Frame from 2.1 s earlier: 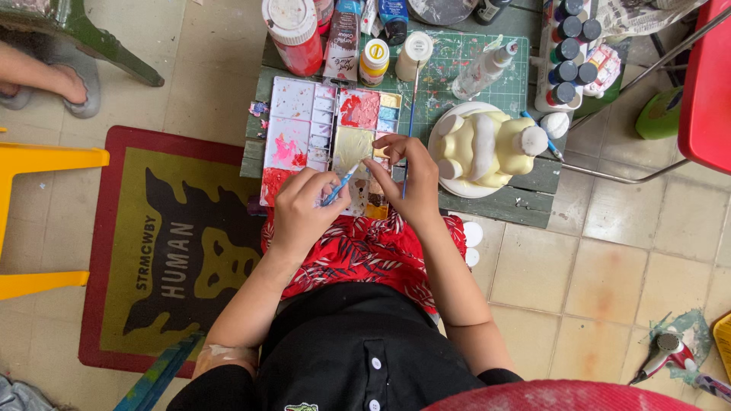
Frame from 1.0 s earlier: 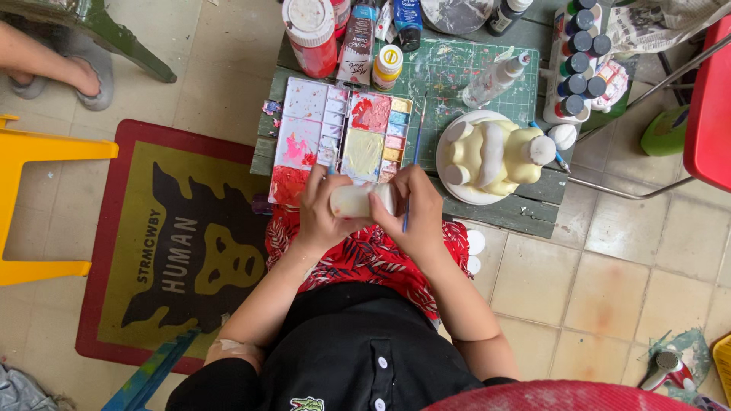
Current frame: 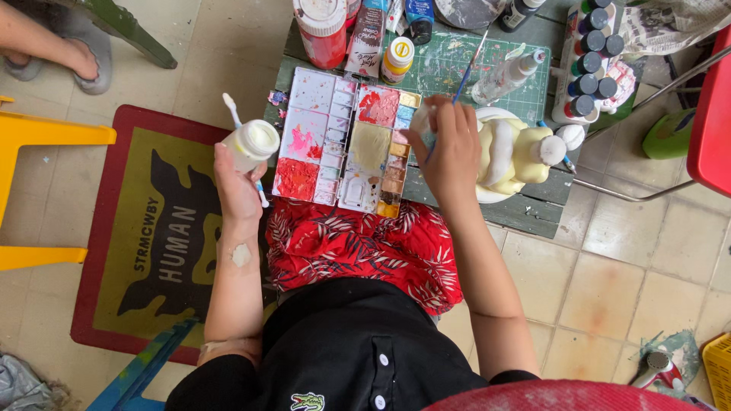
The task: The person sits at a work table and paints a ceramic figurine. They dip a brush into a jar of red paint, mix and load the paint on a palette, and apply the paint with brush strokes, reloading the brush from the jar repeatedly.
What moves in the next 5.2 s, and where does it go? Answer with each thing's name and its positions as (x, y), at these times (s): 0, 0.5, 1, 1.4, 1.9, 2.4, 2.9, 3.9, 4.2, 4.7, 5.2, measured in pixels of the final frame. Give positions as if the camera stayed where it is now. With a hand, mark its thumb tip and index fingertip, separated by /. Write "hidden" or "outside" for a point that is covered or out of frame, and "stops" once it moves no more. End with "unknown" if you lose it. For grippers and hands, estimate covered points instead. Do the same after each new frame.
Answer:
small white paint jar: (250, 146) (244, 151) (371, 171) (362, 178) (310, 181) (321, 176) (321, 176) (310, 178) (291, 171) (276, 163) (278, 162)
white jar lid: (423, 121) (459, 95) stops
light blue brush with white head: (247, 151) (264, 170) (375, 201) (447, 191) (412, 229) (369, 223) (367, 205) (381, 209) (392, 200) (373, 183) (366, 182)
thin dark blue paintbrush: (461, 89) (433, 98) (415, 217) (525, 242) (511, 241) (471, 257) (453, 233) (462, 206) (474, 207) (446, 193) (431, 190)
left hand: (213, 138)/(252, 127) (218, 168)/(266, 141) (352, 178)/(382, 162) (347, 184)/(372, 163) (291, 173)/(321, 168) (297, 160)/(329, 168) (306, 159)/(328, 173) (304, 169)/(314, 169) (281, 159)/(294, 165) (259, 150)/(276, 151) (262, 150)/(279, 152)
right hand: (406, 135)/(431, 118) (390, 130)/(410, 140) (366, 229)/(380, 220) (479, 232)/(486, 235) (453, 260)/(468, 256) (393, 269)/(407, 263) (388, 242)/(402, 241) (421, 220)/(433, 220) (437, 214)/(448, 217) (400, 200)/(414, 203) (385, 198)/(398, 200)

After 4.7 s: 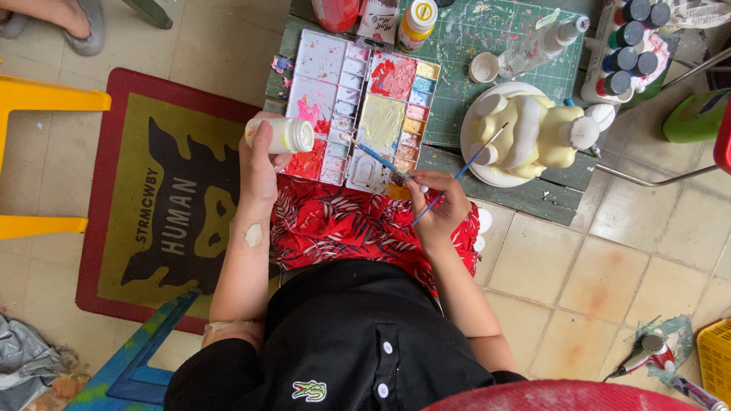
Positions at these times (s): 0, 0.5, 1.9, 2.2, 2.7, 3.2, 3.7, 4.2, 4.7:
light blue brush with white head: (383, 161) (375, 159) (369, 160) (369, 160) (367, 164) (380, 163) (376, 163) (382, 164) (376, 164)
thin dark blue paintbrush: (459, 174) (444, 170) (440, 187) (439, 187) (433, 202) (464, 189) (455, 189) (472, 191) (449, 189)
left hand: (263, 121)/(281, 123) (266, 121)/(284, 124) (270, 119)/(287, 124) (271, 119)/(287, 122) (271, 121)/(287, 125) (272, 123)/(289, 125) stops
right hand: (410, 180)/(425, 183) (395, 177)/(408, 179) (388, 185)/(399, 190) (391, 185)/(398, 189) (388, 192)/(397, 199) (407, 190)/(422, 195) (398, 190)/(413, 195) (410, 191)/(425, 198) (395, 190)/(408, 195)

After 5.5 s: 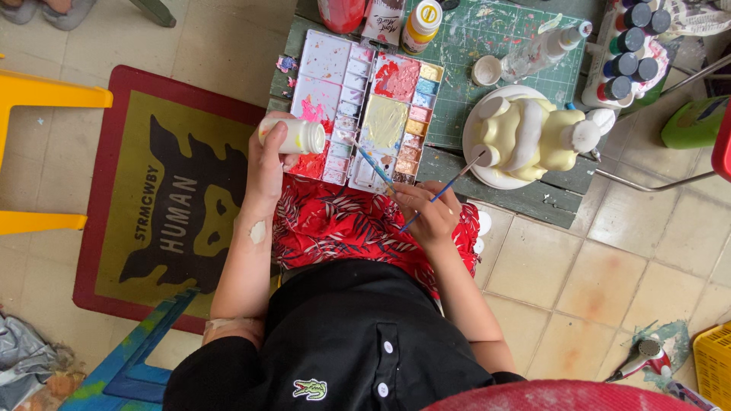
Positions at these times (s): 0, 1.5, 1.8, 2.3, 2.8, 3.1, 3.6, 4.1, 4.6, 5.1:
small white paint jar: (294, 136) (293, 134) (293, 135) (303, 139) (303, 142) (303, 143) (296, 141) (281, 129) (283, 108) (311, 82)
light blue brush with white head: (373, 163) (378, 163) (383, 164) (371, 176) (349, 176) (347, 174) (377, 173) (383, 162) stops
thin dark blue paintbrush: (442, 191) (444, 188) (462, 184) (469, 203) (433, 201) (433, 185) (460, 181) (462, 180) (445, 187) (451, 182)
left hand: (280, 125)/(295, 128) (280, 122)/(294, 126) (280, 124)/(294, 127) (292, 126)/(307, 132) (288, 124)/(307, 138) (288, 125)/(307, 138) (279, 125)/(298, 137) (263, 117)/(280, 121) (301, 124)/(269, 92) (329, 97)/(305, 58)
right hand: (395, 191)/(403, 195) (398, 190)/(406, 193) (408, 189)/(421, 192) (399, 208)/(414, 213) (372, 208)/(382, 210) (370, 203)/(386, 200) (414, 187)/(427, 189) (413, 182)/(428, 186) (394, 186)/(405, 192) (397, 186)/(409, 190)

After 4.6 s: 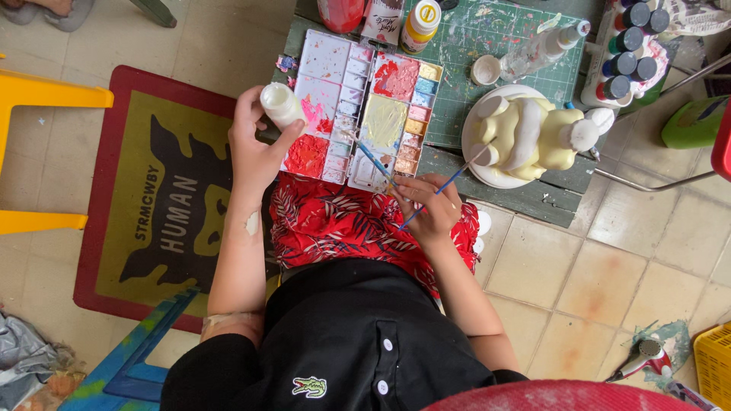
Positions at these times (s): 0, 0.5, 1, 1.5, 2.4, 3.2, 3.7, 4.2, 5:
small white paint jar: (283, 107) (311, 82) (313, 80) (306, 125) (340, 172) (338, 180) stops
light blue brush with white head: (376, 162) (378, 161) (379, 160) (381, 160) (373, 158) (367, 160) (361, 168) stops
thin dark blue paintbrush: (444, 186) (451, 182) (453, 182) (458, 186) (444, 205) (427, 213) (416, 217) (414, 215) (416, 210)
left hand: (301, 124)/(269, 92) (328, 97)/(305, 57) (311, 112)/(281, 78) (317, 143)/(298, 111) (352, 182)/(331, 161) (354, 188)/(327, 179) stops
right hand: (393, 186)/(405, 192) (397, 186)/(409, 189) (397, 186)/(411, 192) (401, 188)/(415, 195) (386, 194)/(400, 205) (378, 197)/(386, 212) (370, 206)/(379, 214) stops

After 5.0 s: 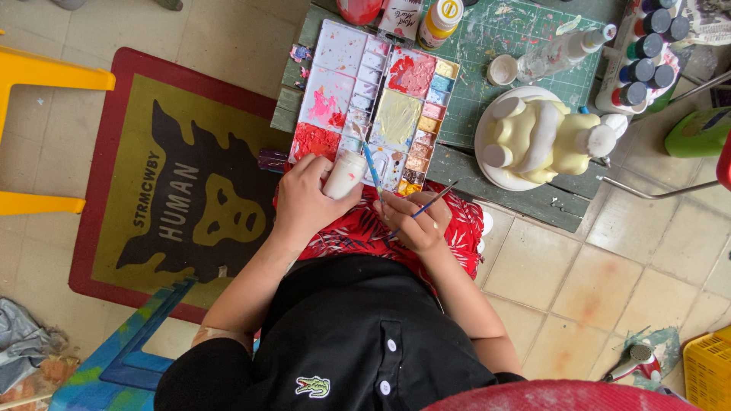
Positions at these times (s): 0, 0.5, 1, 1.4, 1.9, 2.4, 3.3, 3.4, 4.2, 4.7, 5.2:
small white paint jar: (344, 175) (339, 174) (323, 161) (314, 133) (323, 131) (321, 130) (289, 124) (289, 114) (353, 170) stops
light blue brush with white head: (371, 163) (373, 162) (375, 162) (403, 154) (371, 176) (366, 174) (389, 162) (389, 164) (381, 159) (370, 158) (374, 163)
thin dark blue paintbrush: (423, 209) (427, 201) (436, 204) (491, 188) (456, 222) (444, 201) (470, 184) (466, 185) (450, 217) (430, 210) (434, 214)
left hand: (358, 184)/(333, 177) (354, 184)/(328, 175) (340, 170)/(310, 163) (325, 147)/(303, 118) (321, 149)/(317, 113) (315, 143)/(318, 113) (305, 138)/(280, 109) (307, 129)/(278, 97) (362, 181)/(350, 150) (367, 179)/(342, 160) (368, 182)/(343, 163)
right hand: (378, 199)/(388, 207) (382, 193)/(392, 203) (387, 195)/(397, 207) (432, 185)/(447, 194) (389, 215)/(401, 219) (384, 202)/(397, 208) (417, 186)/(432, 193) (412, 187)/(427, 192) (391, 200)/(404, 213) (383, 196)/(394, 209) (386, 200)/(395, 212)

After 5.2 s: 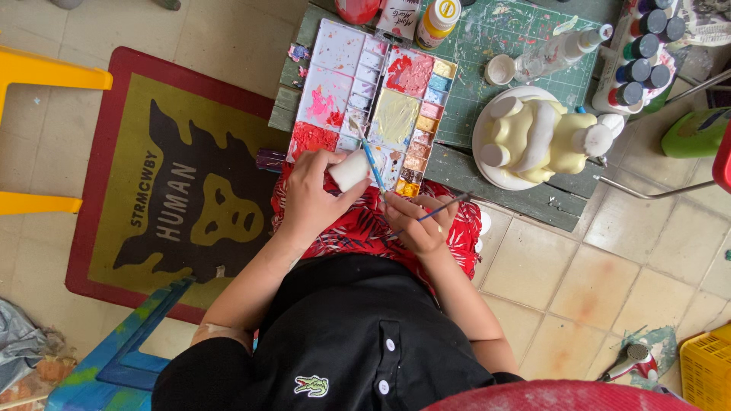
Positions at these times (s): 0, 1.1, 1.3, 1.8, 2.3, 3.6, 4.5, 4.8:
small white paint jar: (351, 170) (352, 171) (352, 171) (351, 170) (351, 170) (317, 107) (338, 119) (329, 115)
light blue brush with white head: (372, 163) (377, 163) (374, 164) (373, 163) (372, 162) (408, 145) (389, 164) (404, 163)
thin dark blue paintbrush: (432, 213) (439, 215) (436, 212) (436, 211) (436, 208) (491, 191) (479, 211) (500, 207)
left hand: (366, 182)/(341, 163) (368, 181)/(341, 163) (368, 181)/(341, 163) (367, 181)/(341, 163) (367, 180)/(340, 162) (327, 124)/(312, 85) (341, 137)/(338, 96) (332, 133)/(326, 95)
right hand: (383, 200)/(392, 212) (388, 198)/(398, 210) (385, 200)/(395, 209) (386, 199)/(397, 209) (385, 197)/(399, 208) (428, 181)/(445, 195) (409, 202)/(425, 216) (430, 199)/(448, 210)

